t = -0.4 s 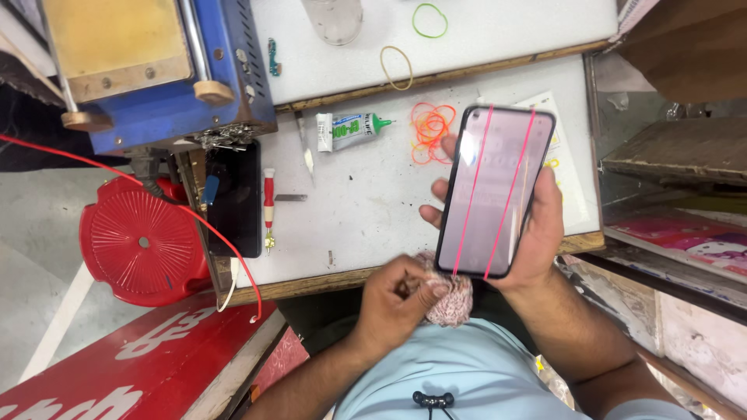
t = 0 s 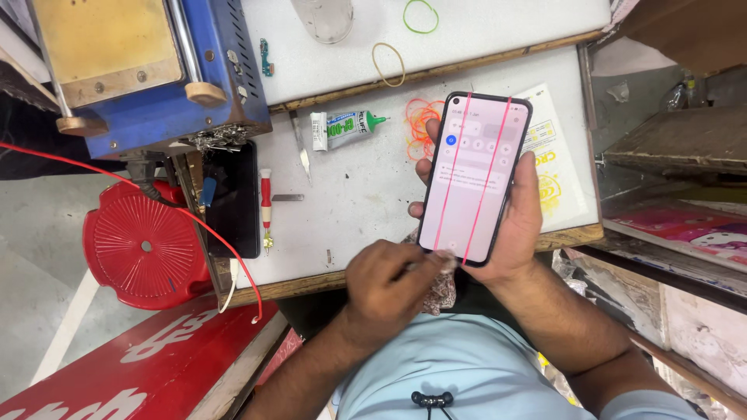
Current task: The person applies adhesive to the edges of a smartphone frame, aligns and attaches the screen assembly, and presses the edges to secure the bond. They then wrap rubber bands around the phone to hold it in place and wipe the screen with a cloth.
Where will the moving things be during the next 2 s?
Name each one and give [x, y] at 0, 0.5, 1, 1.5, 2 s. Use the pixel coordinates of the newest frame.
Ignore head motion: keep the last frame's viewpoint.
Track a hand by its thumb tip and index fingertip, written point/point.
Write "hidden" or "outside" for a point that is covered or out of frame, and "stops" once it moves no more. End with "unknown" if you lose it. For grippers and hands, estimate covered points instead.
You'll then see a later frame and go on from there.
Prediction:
smartphone with pink rubber bands: [474, 178] [471, 181] [473, 188] [432, 218] [456, 196]
pink patterned cloth: [438, 288] [486, 258] [484, 267] [449, 280] [420, 292]
left hand: [441, 268]/[445, 260] [479, 267]/[473, 257] [482, 274]/[483, 268] [454, 209]/[458, 194] [437, 311]/[433, 302]
right hand: [533, 149]/[453, 118] [534, 161]/[457, 126] [532, 164]/[451, 130] [497, 188]/[424, 172] [514, 166]/[432, 145]

